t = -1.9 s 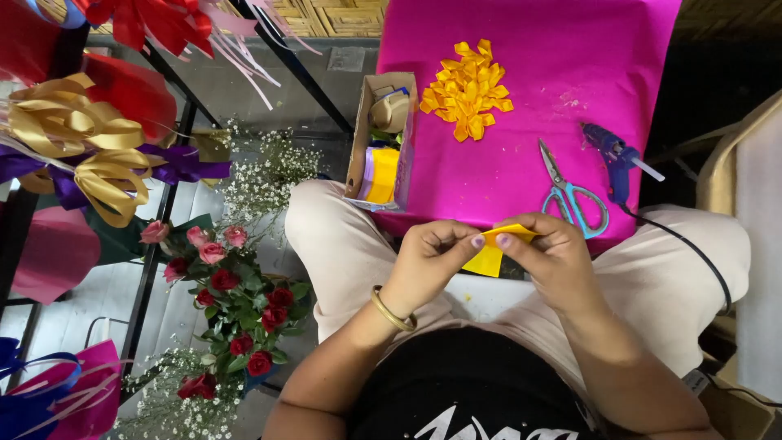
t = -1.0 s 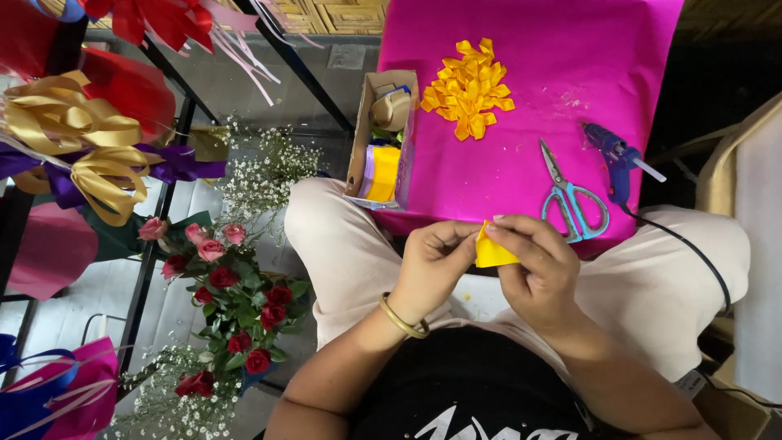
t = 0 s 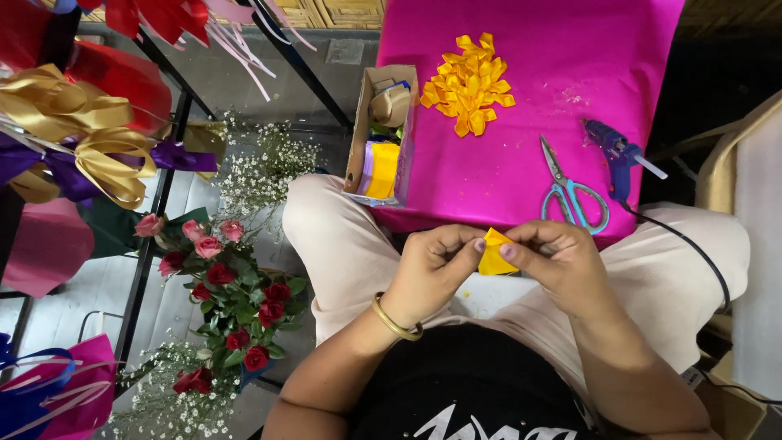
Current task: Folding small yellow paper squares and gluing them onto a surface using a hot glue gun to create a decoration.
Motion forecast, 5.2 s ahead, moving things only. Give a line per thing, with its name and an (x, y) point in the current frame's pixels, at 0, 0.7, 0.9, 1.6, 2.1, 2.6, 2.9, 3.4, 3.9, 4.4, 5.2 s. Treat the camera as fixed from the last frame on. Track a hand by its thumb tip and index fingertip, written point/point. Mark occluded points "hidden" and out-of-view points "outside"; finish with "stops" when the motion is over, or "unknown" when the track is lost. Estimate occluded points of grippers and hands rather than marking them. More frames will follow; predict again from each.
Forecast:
yellow ribbon piece: (495, 254) (494, 292) (491, 301) (494, 243) (493, 252) (497, 261) (497, 260) (487, 248) (486, 248) (481, 246) (470, 243)
blue hot glue gun: (615, 149) (615, 149) (615, 149) (615, 149) (615, 149) (616, 150) (626, 139) (606, 293) (599, 288) (605, 290) (621, 156)
left hand: (484, 238)/(498, 237) (479, 290)/(482, 274) (474, 295)/(479, 290) (495, 275)/(486, 219) (475, 254)/(483, 249) (474, 259)/(480, 261) (475, 263)/(482, 262) (464, 251)/(476, 254) (466, 252)/(474, 256) (457, 250)/(466, 256) (461, 245)/(449, 208)
right hand: (498, 251)/(499, 243) (489, 287)/(491, 282) (484, 296)/(483, 293) (494, 261)/(510, 269) (531, 280)/(523, 240) (603, 182)/(624, 175) (605, 149)/(618, 142) (580, 301)/(592, 288) (572, 294)/(594, 286) (580, 296)/(601, 288) (607, 169)/(613, 172)

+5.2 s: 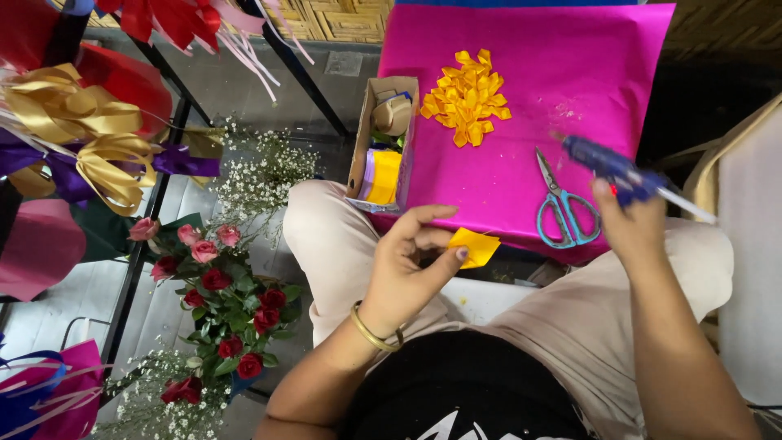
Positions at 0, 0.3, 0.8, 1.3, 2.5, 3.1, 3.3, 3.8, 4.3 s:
yellow ribbon piece: (474, 248) (488, 252) (487, 253) (490, 254) (511, 277) (505, 283) (510, 273) (487, 259) (488, 251)
blue hot glue gun: (613, 170) (579, 161) (585, 163) stops
left hand: (466, 250)/(455, 215) (482, 255)/(476, 233) (480, 255)/(477, 237) (479, 258)/(476, 240) (504, 268)/(505, 262) (506, 269)/(511, 262) (485, 295)/(480, 214) (484, 261)/(491, 258) (479, 248)/(494, 251)
right hand: (600, 182)/(606, 185) (567, 170)/(578, 170) (573, 185)/(596, 184) (577, 194)/(603, 185) (517, 267)/(516, 265) (514, 276)/(517, 257) (526, 267)/(527, 258) (675, 216)/(700, 200) (565, 184)/(587, 184)

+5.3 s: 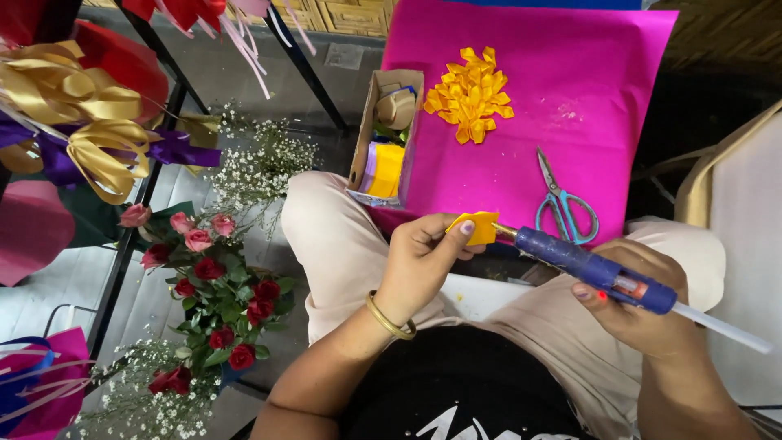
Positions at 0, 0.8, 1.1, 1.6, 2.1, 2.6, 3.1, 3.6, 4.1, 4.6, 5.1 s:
yellow ribbon piece: (477, 227) (477, 227) (470, 222) (474, 228) (488, 247) (496, 265) (494, 266) (496, 271) (495, 275) (479, 256) (483, 253)
blue hot glue gun: (593, 269) (586, 277) (695, 214) (598, 163) (586, 169) (586, 169) (586, 169) (586, 169) (586, 169) (586, 169) (599, 155)
left hand: (471, 227)/(481, 222) (470, 227)/(482, 222) (463, 220)/(474, 218) (468, 227)/(475, 224) (483, 249)/(484, 247) (492, 269)/(500, 262) (491, 267)/(496, 259) (499, 279)/(503, 274) (504, 282)/(502, 271) (480, 261)/(478, 257) (484, 259)/(479, 258)
right hand: (573, 283)/(587, 274) (569, 292)/(587, 282) (686, 243)/(686, 194) (586, 177)/(596, 171) (614, 237)/(641, 226) (516, 283)/(520, 278) (514, 287)/(515, 286) (513, 278)/(523, 275) (517, 284)/(543, 250) (760, 214)/outside (591, 158)/(603, 164)

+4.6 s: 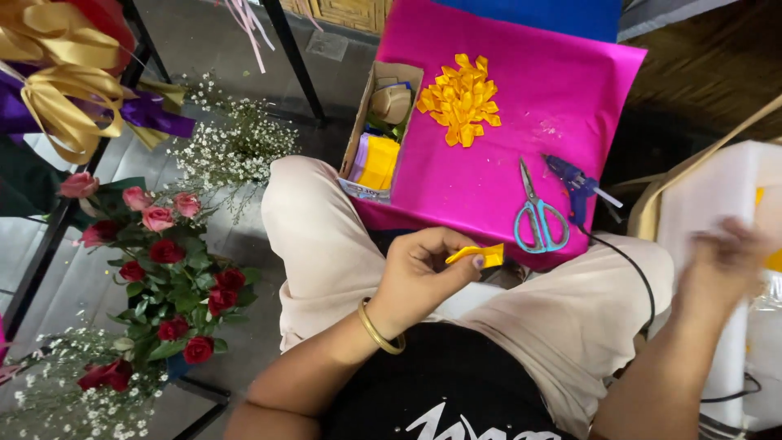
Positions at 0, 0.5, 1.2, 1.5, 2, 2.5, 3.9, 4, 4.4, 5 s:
yellow ribbon piece: (480, 255) (485, 253) (494, 295) (489, 301) (496, 299) (494, 298) (443, 273) (443, 270) (453, 276) (479, 292)
blue hot glue gun: (573, 182) (578, 172) outside outside (652, 433) (635, 405) (573, 169) (565, 173) (545, 183) (544, 192)
left hand: (482, 260)/(479, 257) (486, 259)/(480, 258) (496, 301)/(491, 304) (489, 306)/(485, 311) (497, 305)/(493, 306) (495, 304)/(492, 306) (448, 281)/(447, 271) (445, 280)/(444, 268) (456, 287)/(455, 274) (484, 300)/(483, 281)
right hand: (707, 237)/(732, 224) (565, 175)/(573, 182) (613, 384)/(629, 371) (602, 388)/(619, 376) (605, 386)/(623, 381) (597, 372)/(621, 370) (560, 176)/(557, 184) (554, 172)/(553, 183) (531, 195)/(551, 192) (498, 326)/(507, 276)

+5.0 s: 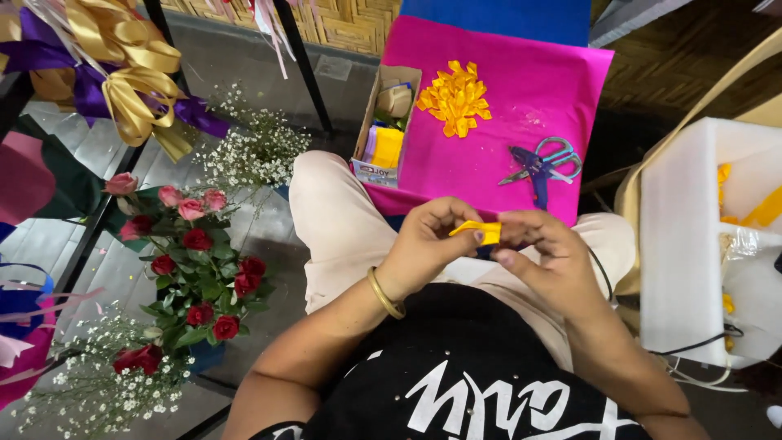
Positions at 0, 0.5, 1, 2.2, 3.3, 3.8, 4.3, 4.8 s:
yellow ribbon piece: (480, 231) (485, 243) (484, 245) (471, 246) (460, 228) (469, 221) (479, 212) (493, 227)
light blue-handled scissors: (545, 163) (545, 163) (545, 163) (545, 163) (545, 163) (544, 155) (610, 183) (575, 271)
left hand: (485, 236)/(483, 221) (490, 244)/(494, 233) (490, 249)/(498, 229) (472, 246)/(475, 241) (468, 239)/(475, 234) (475, 223)/(469, 241) (481, 217)/(488, 221) (494, 230)/(496, 238)
right hand: (498, 259)/(503, 216) (494, 257)/(496, 245) (499, 251)/(495, 235) (500, 248)/(489, 236) (699, 167)/(690, 161) (555, 168)/(539, 145) (617, 201)/(623, 191) (559, 310)/(558, 249)

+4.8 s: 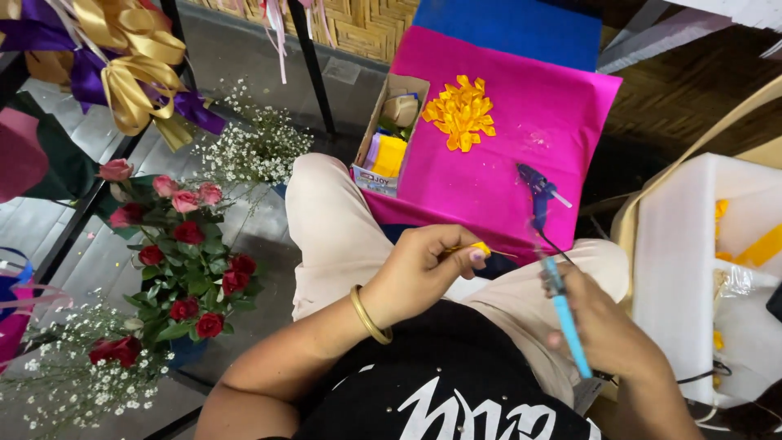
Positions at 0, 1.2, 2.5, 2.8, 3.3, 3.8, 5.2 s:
yellow ribbon piece: (480, 249) (468, 250) (479, 258) (466, 251) (470, 178) hidden hidden
light blue-handled scissors: (560, 299) (659, 200) (557, 194) stops
left hand: (481, 252)/(482, 261) (479, 258)/(481, 258) (480, 267)/(491, 206) (438, 215)/(447, 215) (347, 269)/(314, 291) (316, 263)/(311, 297) (367, 148)/(371, 147)
right hand: (541, 337)/(545, 274) (629, 221)/(642, 213) (485, 271)/(489, 255) (482, 256)/(482, 248) (483, 172)/(480, 166) (471, 196)/(473, 199) (547, 415)/(534, 387)

